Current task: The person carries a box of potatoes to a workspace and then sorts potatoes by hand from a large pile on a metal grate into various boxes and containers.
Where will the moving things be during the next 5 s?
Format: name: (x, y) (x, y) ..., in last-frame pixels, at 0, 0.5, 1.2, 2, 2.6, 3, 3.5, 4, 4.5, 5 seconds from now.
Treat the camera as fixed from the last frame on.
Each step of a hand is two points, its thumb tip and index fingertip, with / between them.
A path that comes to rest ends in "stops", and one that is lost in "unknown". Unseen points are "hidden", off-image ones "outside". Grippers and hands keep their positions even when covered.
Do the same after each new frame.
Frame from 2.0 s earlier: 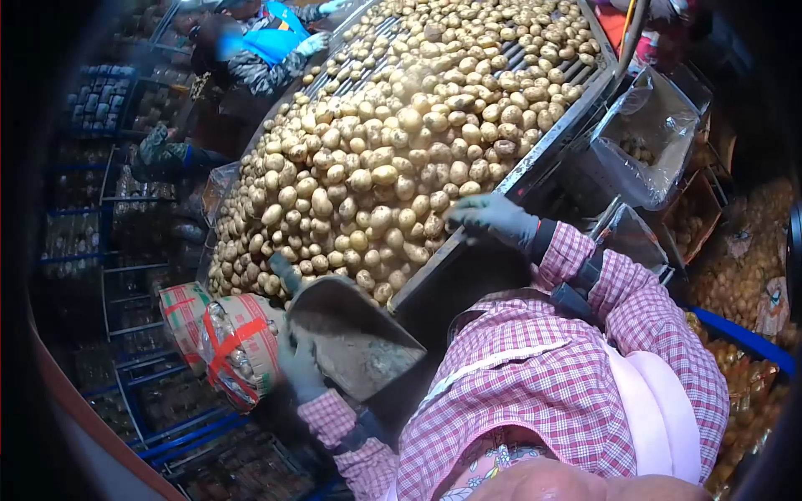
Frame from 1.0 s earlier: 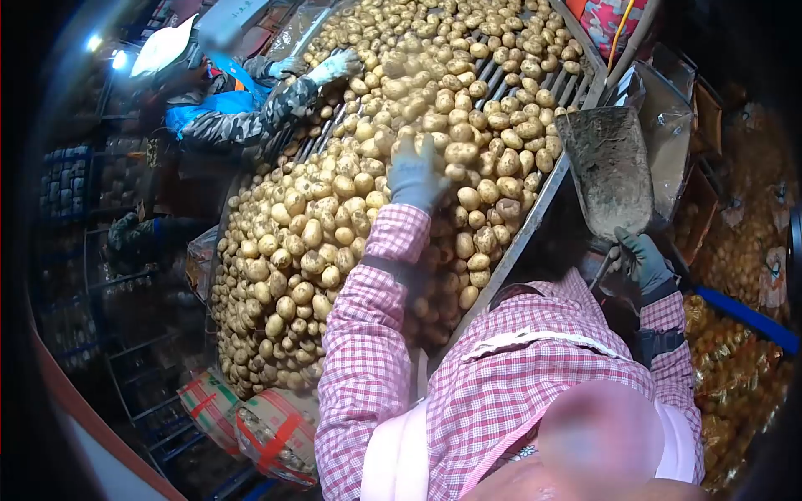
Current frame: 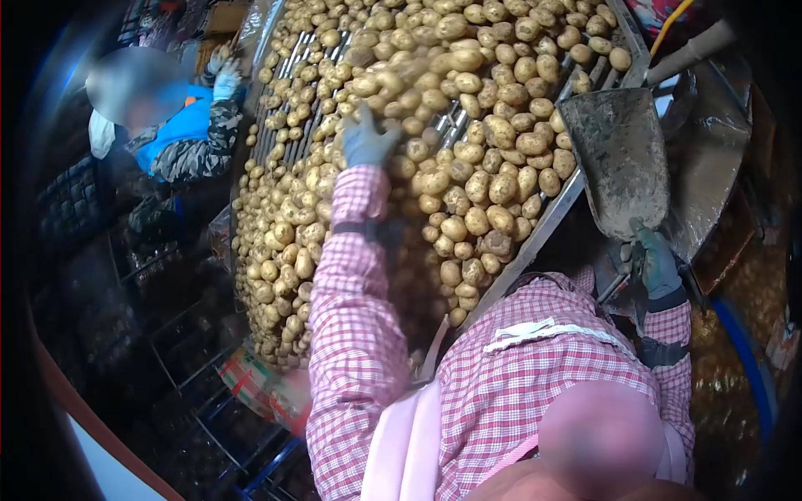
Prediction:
metal scoop with green handle: (618, 160) (597, 151) (567, 138) (555, 125) (380, 286) (351, 386) (388, 404) stops
yellow potato: hidden hidden hidden hidden hidden hidden (286, 352) (332, 317) (406, 363) (433, 368)
left hand: (404, 125)/(364, 104) (441, 166)/(433, 143) (460, 220)/(450, 177) (418, 258)/(411, 229) (371, 344)/(377, 331) (371, 409)/(371, 403) (382, 416)/(383, 410) (303, 380)/(298, 373) (271, 314)/(264, 302) (260, 280)/(257, 273)
right hand: (637, 220)/(629, 233) (618, 217)/(612, 231) (597, 206)/(589, 223) (587, 204)/(581, 224) (443, 349)/(449, 351) (375, 413)/(373, 402) (291, 358)/(284, 352) (313, 314)/(316, 306) (383, 356)/(377, 345) (412, 358)/(398, 350)

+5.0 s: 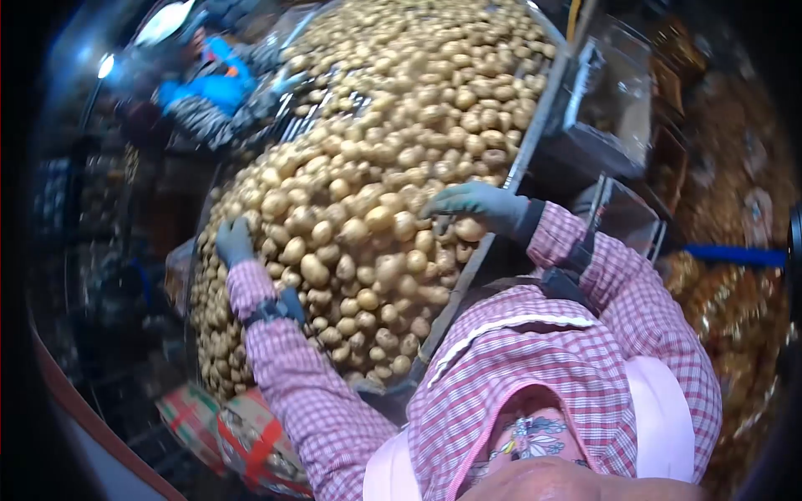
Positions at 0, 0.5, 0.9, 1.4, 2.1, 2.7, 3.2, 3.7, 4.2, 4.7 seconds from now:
yellow potato: (470, 228) (470, 185) (603, 139) hidden hidden hidden hidden hidden hidden hidden
yellow potato: hidden (341, 175) (589, 115) hidden hidden hidden hidden hidden hidden hidden
yellow potato: hidden hidden hidden hidden hidden hidden (499, 45) (541, 86) (675, 141) hidden
yellow potato: hidden hidden hidden hidden hidden hidden hidden (520, 54) (672, 124) hidden
left hand: (245, 216)/(241, 215) (342, 179)/(334, 166) (450, 195)/(443, 183) (428, 130)/(422, 124) (477, 107)/(471, 100) (416, 101)/(413, 100) (437, 33)/(432, 25) (515, 52)/(512, 42) (491, 98)/(489, 78) (490, 67)/(489, 54)
right hand: (446, 215)/(426, 217) (445, 144)/(421, 176) (596, 108)/(577, 111) (495, 109)/(489, 94) (483, 104)/(471, 111) (512, 40)/(509, 36) (505, 37)/(494, 42) (538, 68)/(523, 69) (680, 122)/(675, 119) (670, 113)/(668, 110)

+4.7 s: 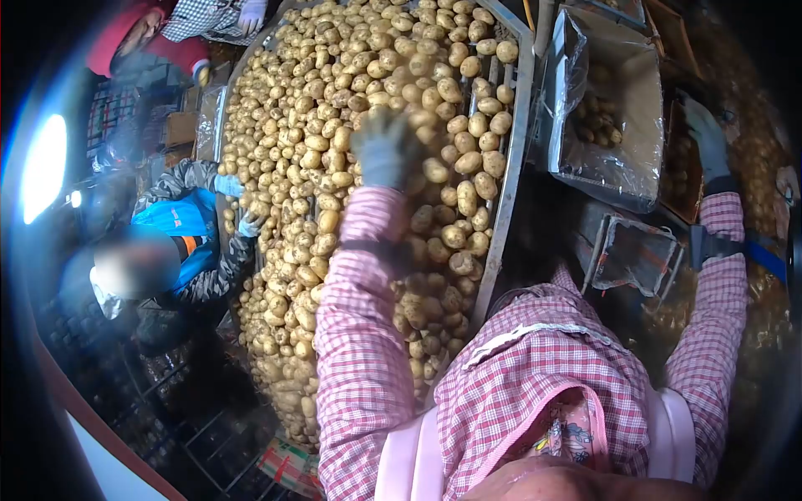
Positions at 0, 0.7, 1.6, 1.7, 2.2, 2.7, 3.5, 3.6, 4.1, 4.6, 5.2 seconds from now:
yellow potato: hidden hidden (429, 244) (454, 238) (492, 227) (439, 225) (472, 276) (518, 245) hidden hidden hidden
yellow potato: hidden hidden hidden hidden hidden hidden (442, 260) (490, 221) hidden hidden hidden
yellow potato: hidden hidden hidden hidden hidden hidden hidden hidden (379, 316) (353, 344) (388, 306)
yellow potato: hidden hidden hidden hidden hidden hidden hidden hidden hidden (351, 276) (421, 310)
left hand: (423, 143)/(416, 122) (438, 249)/(412, 213) (412, 256)/(395, 238) (404, 257)/(387, 242) (343, 273)/(314, 263) (410, 271)/(378, 252) (397, 289)/(386, 267) (357, 283)/(351, 270) (365, 306)/(383, 299) (327, 338)/(344, 325) (367, 300)/(371, 282)
right hand: (693, 111)/(688, 101) (441, 226)/(433, 219) (417, 229)/(407, 227) (437, 233)/(428, 228) (463, 205)/(455, 203) (409, 211)/(402, 208) (440, 245)/(434, 246) (495, 209)/(482, 210) (459, 203)/(440, 188) (338, 270)/(345, 278) (389, 292)/(386, 295)

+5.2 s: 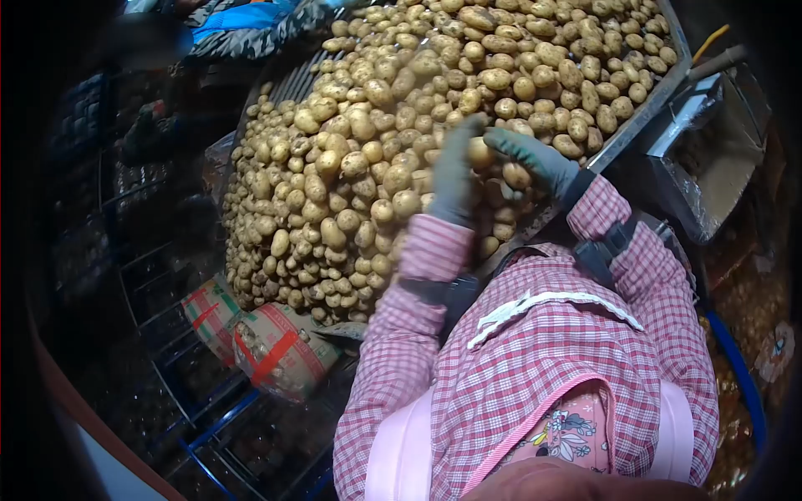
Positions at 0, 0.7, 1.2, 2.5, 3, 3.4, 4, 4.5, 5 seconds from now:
brownish potato: hidden hidden hidden hidden hidden (397, 168) (513, 219) (687, 187) hidden
yellow potato: hidden hidden hidden hidden hidden hidden (427, 190) (686, 151) hidden
left hand: (466, 130)/(472, 120) (436, 115)/(397, 89) (383, 121)/(364, 111) (503, 140)/(511, 118) (395, 193)/(381, 174) (414, 168)/(401, 157) (418, 189)/(425, 178) (422, 180)/(428, 174) (440, 220)/(428, 194)
right hand: (497, 136)/(484, 141) (645, 95)/(632, 77) (493, 155)/(484, 160) (555, 137)/(524, 122) (581, 99)/(548, 87) (484, 157)/(464, 158) (493, 197)/(472, 193) (700, 159)/(686, 143) (484, 153)/(477, 149)

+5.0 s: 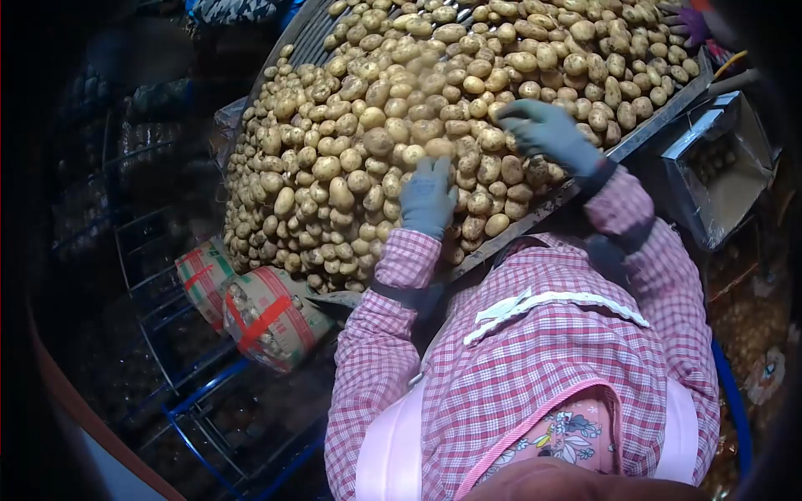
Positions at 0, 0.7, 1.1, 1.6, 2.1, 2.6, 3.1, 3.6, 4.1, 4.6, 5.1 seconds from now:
yellow potato: (439, 150) (427, 187) (400, 182) (359, 199) (433, 98) hidden hidden hidden hidden hidden hidden
oblong yellow potato: hidden hidden hidden (437, 184) (537, 160) (545, 168) (611, 150) (622, 176) (603, 178) (579, 195) (589, 191)
yellow potato: hidden hidden hidden hidden hidden hidden hidden (538, 118) (576, 131) (562, 156) (564, 158)
left hand: (455, 189)/(446, 162) (437, 195)/(422, 173) (398, 194)/(400, 168) (342, 182)/(350, 167) (401, 146)/(386, 124) (479, 128)/(458, 93) (515, 125)/(512, 107) (540, 119)/(537, 106) (580, 137)/(573, 116) (560, 138)/(560, 136) (538, 141)/(541, 132)
right hand: (510, 123)/(502, 120) (445, 162)/(442, 149) (443, 165)/(441, 151) (442, 153)/(441, 148) (521, 144)/(509, 137) (525, 153)/(509, 128) (602, 117)/(589, 111) (612, 140)/(600, 135) (598, 135)/(580, 135) (562, 157)/(552, 143) (575, 155)/(555, 136)

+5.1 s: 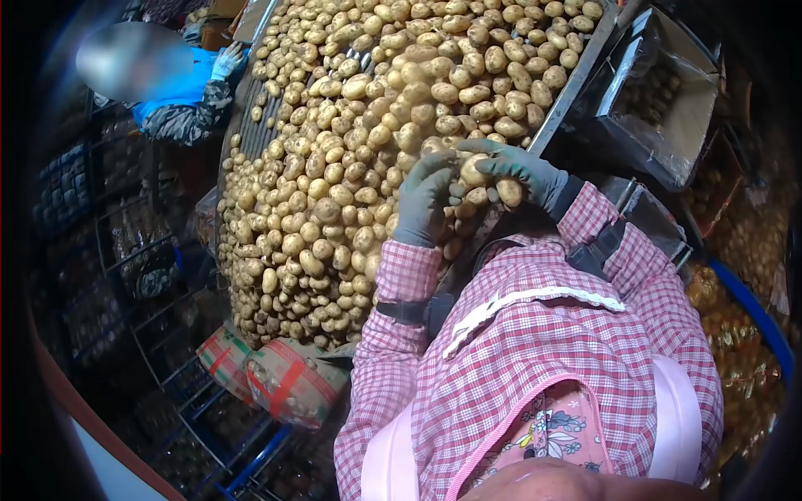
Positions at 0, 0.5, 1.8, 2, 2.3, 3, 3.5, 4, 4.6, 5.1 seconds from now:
oblong yellow potato: (509, 192) (665, 110) hidden hidden hidden hidden hidden hidden hidden hidden
yellow potato: (475, 170) (663, 86) hidden hidden hidden hidden hidden hidden hidden hidden
yellow potato: hidden hidden (498, 184) (508, 200) (648, 158) hidden hidden hidden hidden hidden
yellow potato: hidden hidden (457, 159) (480, 178) (650, 124) hidden hidden hidden hidden hidden
yellow potato: hidden hidden hidden hidden hidden hidden (440, 113) (494, 156) (528, 162) (528, 156)
left hand: (444, 166)/(448, 154) (466, 150)/(467, 140) (448, 169)/(445, 151) (465, 172)/(469, 162) (478, 154)/(486, 146) (350, 94)/(344, 79) (416, 106)/(411, 94) (412, 72)/(397, 67) (358, 104)/(352, 95) (389, 91)/(383, 77)
right hand: (479, 165)/(461, 153) (669, 78)/(665, 64) (471, 151)/(460, 159) (479, 170)/(474, 177) (663, 131)/(650, 120) (582, 83)/(567, 76) (465, 104)/(453, 109) (476, 133)/(460, 136) (508, 132)/(498, 145) (518, 136)/(502, 136)

